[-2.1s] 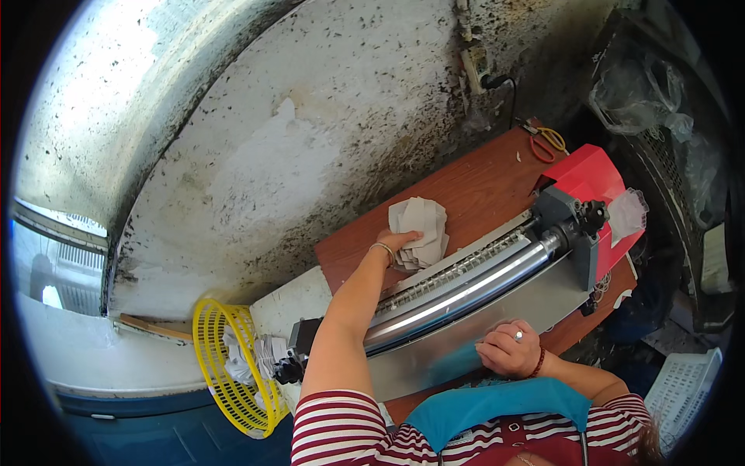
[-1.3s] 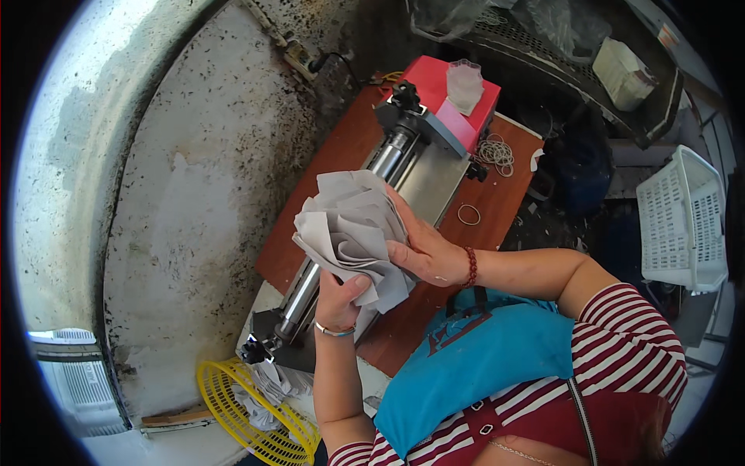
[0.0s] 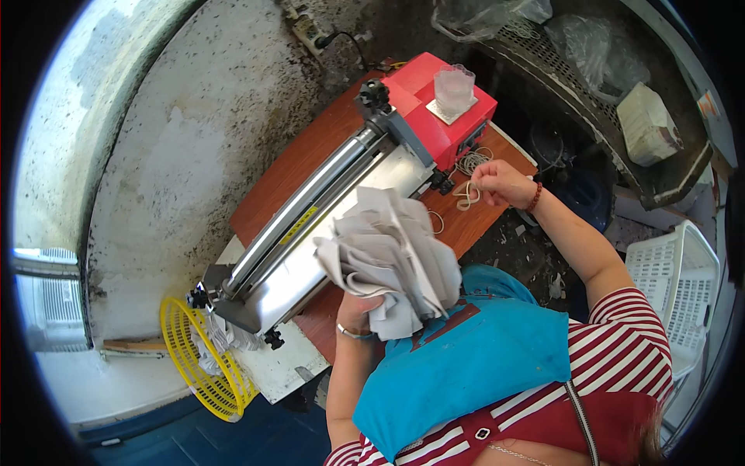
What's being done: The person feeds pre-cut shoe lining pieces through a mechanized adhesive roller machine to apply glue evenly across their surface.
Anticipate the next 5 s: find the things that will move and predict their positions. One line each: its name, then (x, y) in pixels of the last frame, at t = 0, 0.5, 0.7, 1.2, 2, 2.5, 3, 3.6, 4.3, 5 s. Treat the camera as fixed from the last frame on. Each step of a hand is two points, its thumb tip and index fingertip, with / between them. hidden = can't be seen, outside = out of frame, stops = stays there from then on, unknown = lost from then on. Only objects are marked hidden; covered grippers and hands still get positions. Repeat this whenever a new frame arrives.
loose bundle of grey lining pieces: (390, 261) (453, 219) (440, 240) (385, 291) (384, 328) (384, 350) (287, 360) (231, 364) stops
rubber band: (468, 195) (435, 225) (418, 239) (370, 281) (371, 398) (372, 428) hidden hidden hidden hidden
stack of white lining pieces: hidden (238, 326) (238, 326) (238, 326) (238, 326) (238, 326) (238, 326) (238, 326) (238, 326) (274, 323)
left hand: (382, 298)/(383, 249) (429, 301)/(423, 237) (414, 323)/(403, 258) (392, 347)/(359, 322) (372, 397)/(360, 377) (371, 437)/(361, 414) (278, 443)/(267, 425) (297, 379)/(278, 378) (283, 367)/(266, 359) (266, 327)/(267, 325)
right hand: (476, 184)/(478, 187) (447, 223)/(421, 206) (421, 216)/(401, 233) (382, 240)/(362, 278) (393, 390)/(381, 387) (376, 419)/(374, 418) (347, 403)/(331, 408) (285, 383)/(285, 380) (291, 348)/(301, 356) (282, 330)/(279, 318)

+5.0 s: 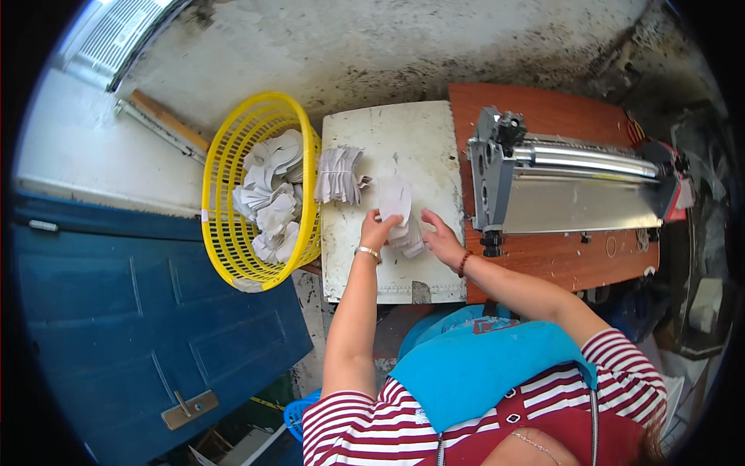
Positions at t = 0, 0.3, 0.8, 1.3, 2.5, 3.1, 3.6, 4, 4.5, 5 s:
stack of white lining pieces: (398, 216) (403, 248) (416, 277) (393, 261) (591, 251) (595, 253) (618, 262) (600, 219) (601, 214) (614, 216)
rubber band: hidden (418, 248) (420, 272) (490, 318) (612, 246) stops
left hand: (400, 215)/(388, 211) (398, 234)/(396, 234) (400, 258)/(420, 253) (369, 261)/(381, 244) (591, 252)/(586, 251) (594, 251)/(596, 259) (585, 256)/(590, 258) (560, 263)/(567, 259) (570, 268)/(575, 255) (606, 208)/(611, 197)
right hand: (423, 232)/(422, 217) (422, 253)/(420, 244) (431, 270)/(433, 272) (488, 312)/(492, 313) (597, 272)/(599, 260) (595, 275)/(603, 263) (624, 277)/(622, 262) (607, 229)/(603, 216) (609, 222)/(613, 214) (627, 207)/(627, 205)

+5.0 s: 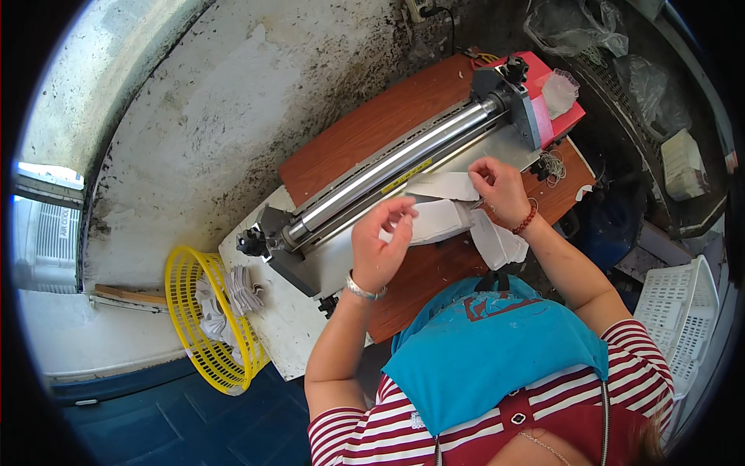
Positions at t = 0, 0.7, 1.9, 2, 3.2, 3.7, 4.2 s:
white lining piece: hidden (448, 180) (365, 119) (367, 127) (355, 143) hidden hidden
white lining piece: hidden hidden hidden hidden (360, 109) (371, 139) (364, 127)
left hand: (407, 219)/(409, 202) (470, 113)/(459, 118) (357, 120)/(356, 114) (359, 130)/(358, 125) (359, 120)/(355, 114) (373, 148)/(372, 140) (400, 141)/(401, 137)
right hand: (473, 175)/(474, 172) (475, 206)/(470, 193) (444, 220)/(442, 206) (443, 221)/(440, 207) (447, 217)/(445, 204) (458, 205)/(457, 204) (461, 220)/(456, 207)

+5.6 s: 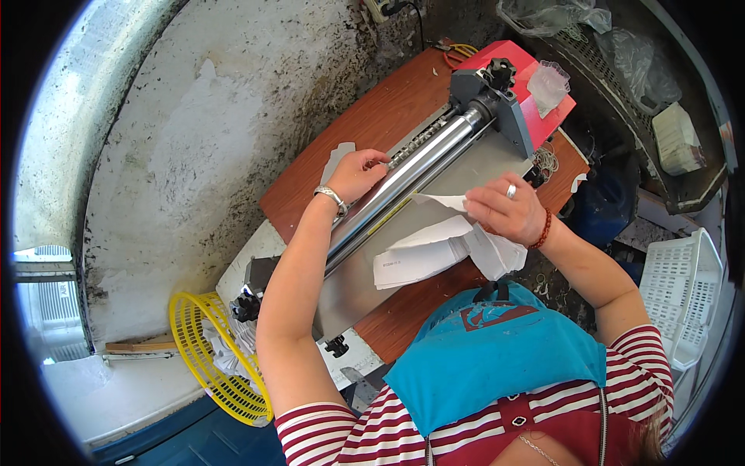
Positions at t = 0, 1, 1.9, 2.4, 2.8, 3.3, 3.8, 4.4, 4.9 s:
white lining piece: (442, 203) (355, 135) hidden hidden hidden hidden hidden hidden hidden
white lining piece: (431, 234) (428, 232) (388, 161) (341, 160) (345, 158) (345, 158) (345, 158) hidden hidden
white lining piece: hidden hidden hidden (410, 259) (412, 258) (441, 202) (357, 136) (343, 164) (330, 153)
white lining piece: hidden hidden hidden hidden hidden hidden (412, 263) (425, 236) (428, 229)
left hand: (384, 169)/(388, 162) (341, 139)/(339, 136) (380, 165)/(380, 161) (333, 172)/(329, 156) (359, 157)/(356, 142) (396, 162)/(396, 162) (338, 142)/(338, 131) (350, 163)/(348, 149) (373, 161)/(374, 147)
right hand: (482, 212)/(474, 204) (468, 232)/(454, 221) (454, 225)/(446, 212) (439, 252)/(433, 238) (445, 247)/(437, 239) (465, 198)/(466, 203) (437, 246)/(437, 238) (456, 225)/(455, 219) (460, 217)/(462, 215)

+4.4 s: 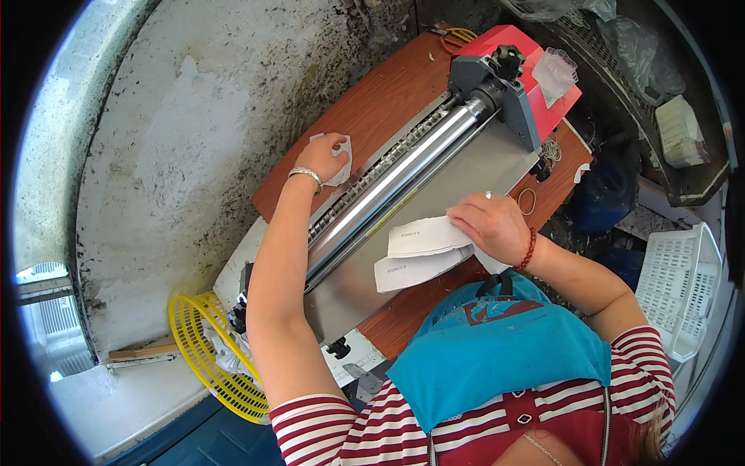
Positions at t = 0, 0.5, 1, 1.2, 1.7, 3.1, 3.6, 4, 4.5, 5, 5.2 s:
white lining piece: (336, 158) (322, 148) (322, 148) (322, 148) (322, 148) hidden hidden hidden hidden hidden hidden
white lining piece: (426, 235) (429, 228) (428, 227) (426, 228) (427, 226) (332, 158) hidden hidden hidden hidden hidden
white lining piece: hidden hidden hidden hidden (427, 245) (441, 206) (377, 146) (327, 153) (326, 149) hidden hidden
white lining piece: hidden hidden hidden hidden hidden hidden (418, 265) (414, 267) (441, 208) (357, 130) (316, 124)
left hand: (344, 156)/(341, 141) (368, 155)/(368, 140) (374, 157)/(374, 142) (374, 159)/(374, 143) (375, 160)/(378, 145) (322, 163)/(323, 150) (362, 147)/(363, 143) (330, 167)/(326, 150) (384, 157)/(384, 158) (338, 131)/(337, 128) (320, 149)/(315, 137)
right hand: (458, 223)/(457, 217) (463, 215)/(465, 212) (467, 219)/(468, 218) (463, 235)/(460, 228) (458, 236)/(455, 231) (481, 221)/(468, 209) (449, 257)/(442, 239) (442, 252)/(437, 240) (467, 195)/(468, 195) (443, 250)/(438, 241) (449, 241)/(446, 237)

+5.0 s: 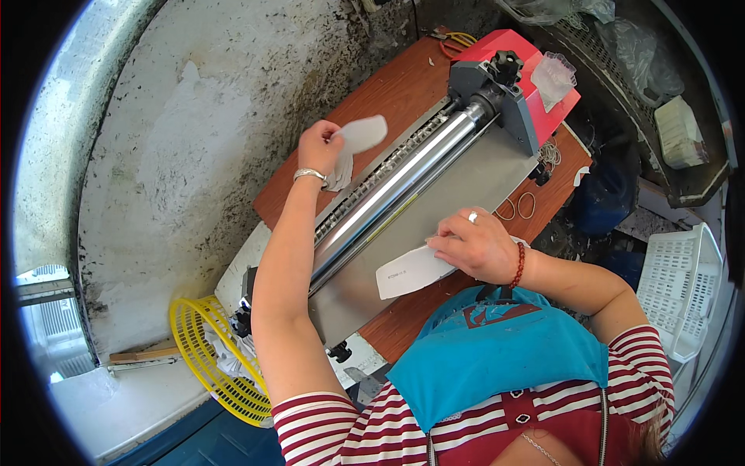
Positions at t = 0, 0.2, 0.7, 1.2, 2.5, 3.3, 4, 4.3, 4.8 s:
white lining piece: (360, 135) (319, 129) (326, 151) hidden hidden hidden hidden hidden hidden
white lining piece: (416, 269) (418, 261) (437, 188) (325, 138) (325, 148) hidden hidden hidden hidden
white lining piece: hidden hidden hidden (420, 267) (423, 260) (382, 154) (329, 151) stops
white lining piece: hidden hidden hidden hidden hidden (423, 250) (452, 210) (388, 165) (298, 142)
left hand: (340, 136)/(339, 133) (323, 154)/(318, 141) (390, 160)/(385, 160) (324, 153)/(321, 140) (365, 167)/(364, 154) (366, 146)/(366, 142) (378, 160)/(375, 161) (382, 157)/(380, 155) (304, 168)/(306, 158)
right hand: (444, 254)/(439, 245) (450, 246)/(448, 241) (456, 207)/(457, 197) (446, 252)/(445, 247) (450, 251)/(446, 235) (451, 240)/(456, 233) (474, 200)/(476, 200) (457, 221)/(457, 207) (453, 257)/(442, 250)

